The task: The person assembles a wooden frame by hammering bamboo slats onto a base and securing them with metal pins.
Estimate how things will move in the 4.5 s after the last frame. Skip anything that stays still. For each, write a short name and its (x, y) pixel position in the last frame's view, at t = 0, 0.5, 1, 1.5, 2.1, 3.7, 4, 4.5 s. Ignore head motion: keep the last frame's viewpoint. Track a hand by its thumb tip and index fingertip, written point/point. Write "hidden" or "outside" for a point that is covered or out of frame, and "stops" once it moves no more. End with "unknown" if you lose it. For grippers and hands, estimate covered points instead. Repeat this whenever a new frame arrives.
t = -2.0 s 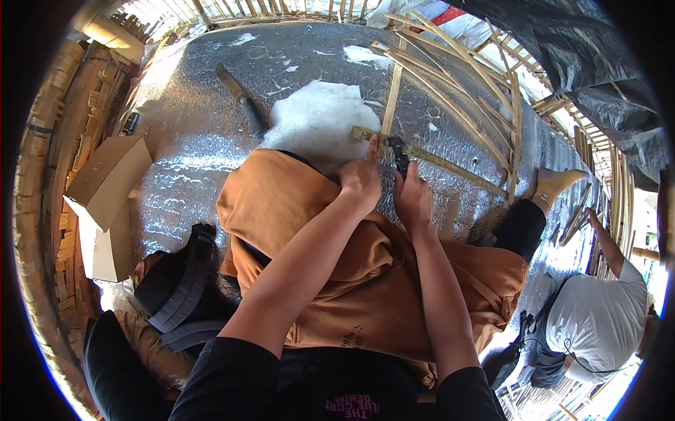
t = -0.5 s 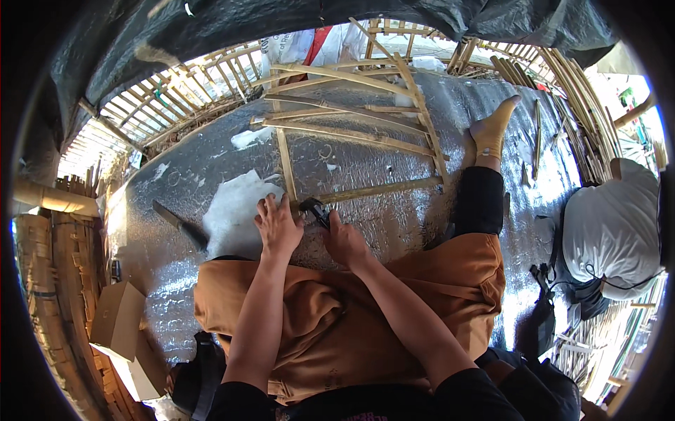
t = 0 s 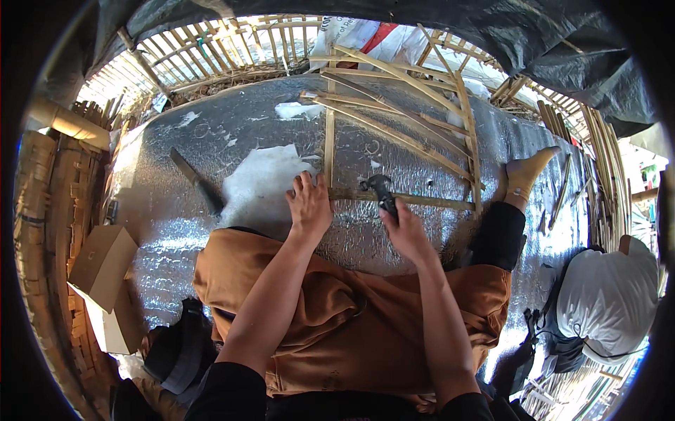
black claw hammer: (385, 197) (456, 217) (475, 209) (468, 202) (416, 209) (381, 194) stops
bamboo slat frame: (399, 132) (400, 131) (404, 133) (401, 132) (400, 134) (384, 127) stops
left hand: (330, 203)/(320, 178) (328, 200)/(316, 183) (325, 203)/(312, 184) (327, 203)/(313, 183) (326, 210)/(294, 166) (340, 209)/(308, 162) stops
right hand: (384, 211)/(392, 205) (450, 222)/(450, 225) (473, 208)/(467, 213) (457, 212)/(462, 211) (412, 222)/(424, 210) (363, 211)/(375, 203) (367, 213)/(377, 202) (378, 207)/(388, 199)

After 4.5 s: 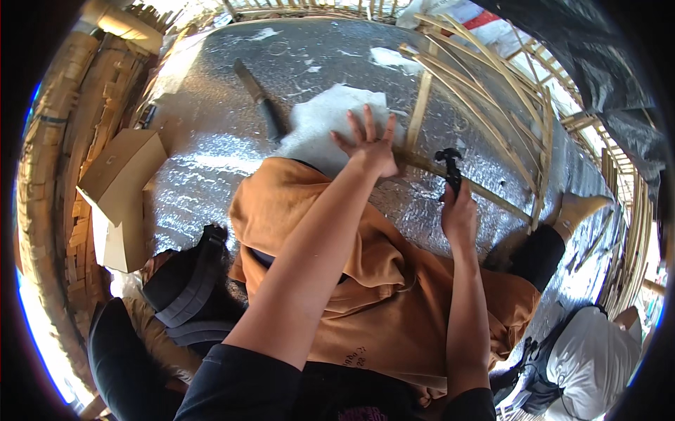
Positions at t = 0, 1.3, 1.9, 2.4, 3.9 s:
black claw hammer: (452, 176) (428, 175) stops
right hand: (450, 187)/(460, 183) (426, 192)/(438, 184) stops

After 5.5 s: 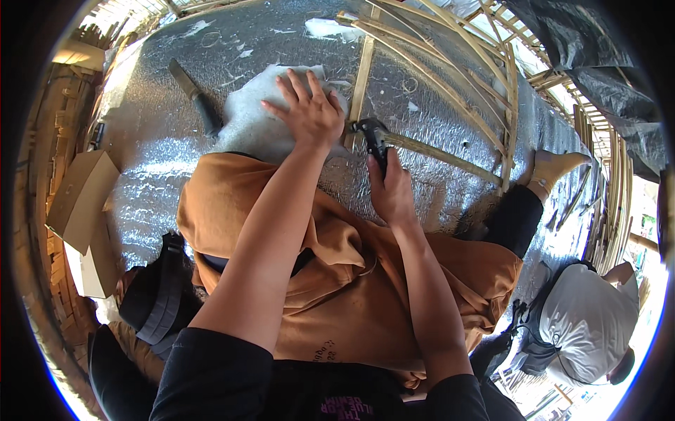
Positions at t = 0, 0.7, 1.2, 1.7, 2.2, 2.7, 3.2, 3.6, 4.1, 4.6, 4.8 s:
black claw hammer: (377, 145) (379, 148) (378, 147) (388, 143) (382, 145) (376, 144) (394, 154) (457, 177) (517, 192) (503, 192) (504, 192)
bamboo slat frame: hidden hidden hidden (435, 83) (435, 83) (444, 86) (461, 87) (455, 81) (449, 87) (454, 82) (460, 86)
right hand: (372, 157)/(380, 156) (376, 157)/(383, 154) (377, 156)/(385, 156) (382, 153)/(390, 153) (379, 161)/(396, 147) (375, 160)/(390, 148) (400, 176)/(409, 157) (455, 189)/(465, 179) (507, 198)/(511, 204) (496, 197)/(500, 201) (497, 195)/(500, 201)

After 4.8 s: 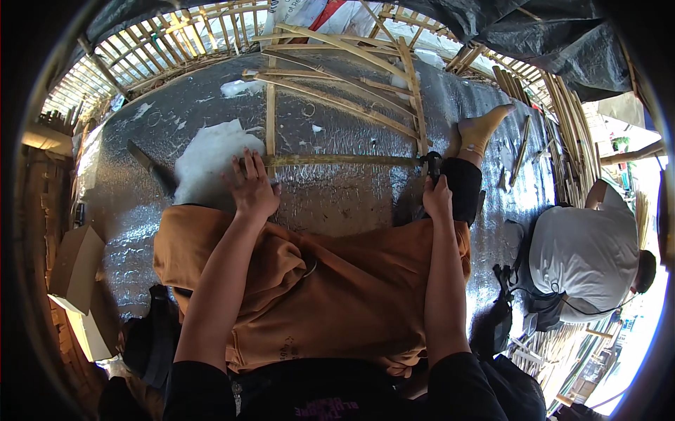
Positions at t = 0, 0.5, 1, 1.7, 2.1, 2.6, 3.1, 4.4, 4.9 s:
black claw hammer: (433, 171) (450, 170) (455, 174) (453, 178) (450, 175) (447, 170) (445, 167) (440, 166) (429, 169)
bamboo slat frame: (344, 95) (344, 104) (347, 99) (341, 101) (309, 114) (306, 121) (306, 125) (304, 116) (298, 120)
left hand: (276, 185)/(252, 151) (342, 171)/(333, 153) (371, 156)/(345, 159) (333, 158)/(306, 158) (282, 164)/(265, 172) (287, 173)/(271, 183) (302, 195)/(291, 189) (259, 206)/(255, 198) (306, 204)/(306, 188)
right hand: (427, 175)/(434, 180) (446, 168)/(441, 174) (455, 169)/(448, 174) (453, 170)/(445, 175) (450, 168)/(444, 174) (444, 167)/(440, 175) (442, 166)/(436, 174) (429, 170)/(433, 172) (420, 173)/(429, 173)

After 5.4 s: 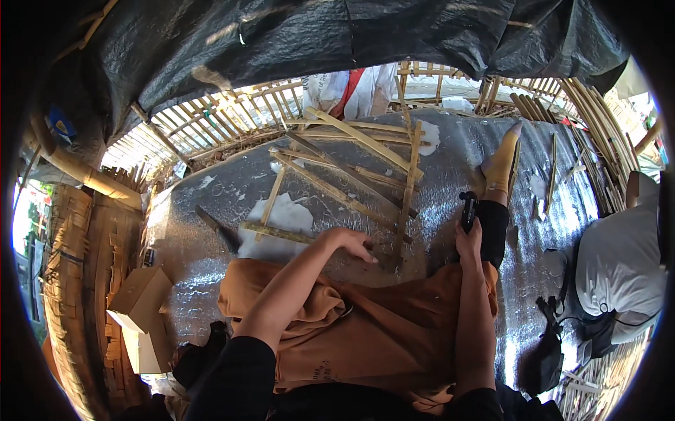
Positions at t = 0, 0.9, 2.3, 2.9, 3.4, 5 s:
bamboo slat frame: (340, 187) (339, 192) (333, 105) (282, 116) (291, 101) (361, 129)
left hand: (378, 264)/(369, 253) (411, 236)/(395, 229) (324, 157)/(314, 138) (255, 119)/(257, 113) (266, 94)/(263, 79) (277, 65)/(279, 80)

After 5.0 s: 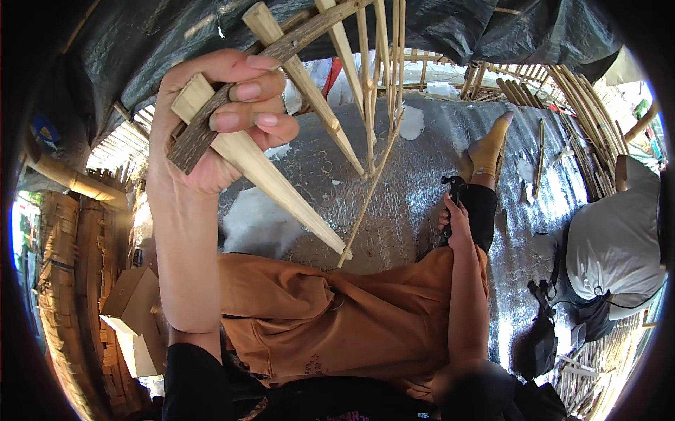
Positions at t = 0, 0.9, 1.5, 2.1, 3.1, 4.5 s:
bamboo slat frame: (335, 116) (329, 125) (315, 163) (314, 164) (313, 173) (288, 174)
left hand: (243, 56)/(243, 69) (222, 108)/(220, 115) (228, 199)/(237, 201) (287, 194)/(282, 185) (247, 171)/(230, 169) (223, 183)/(213, 184)
right hand: (445, 195)/(448, 203) (452, 200)/(454, 206) (441, 200)/(444, 207) (437, 203)/(439, 209) (437, 206)/(440, 210) (435, 207)/(434, 211)

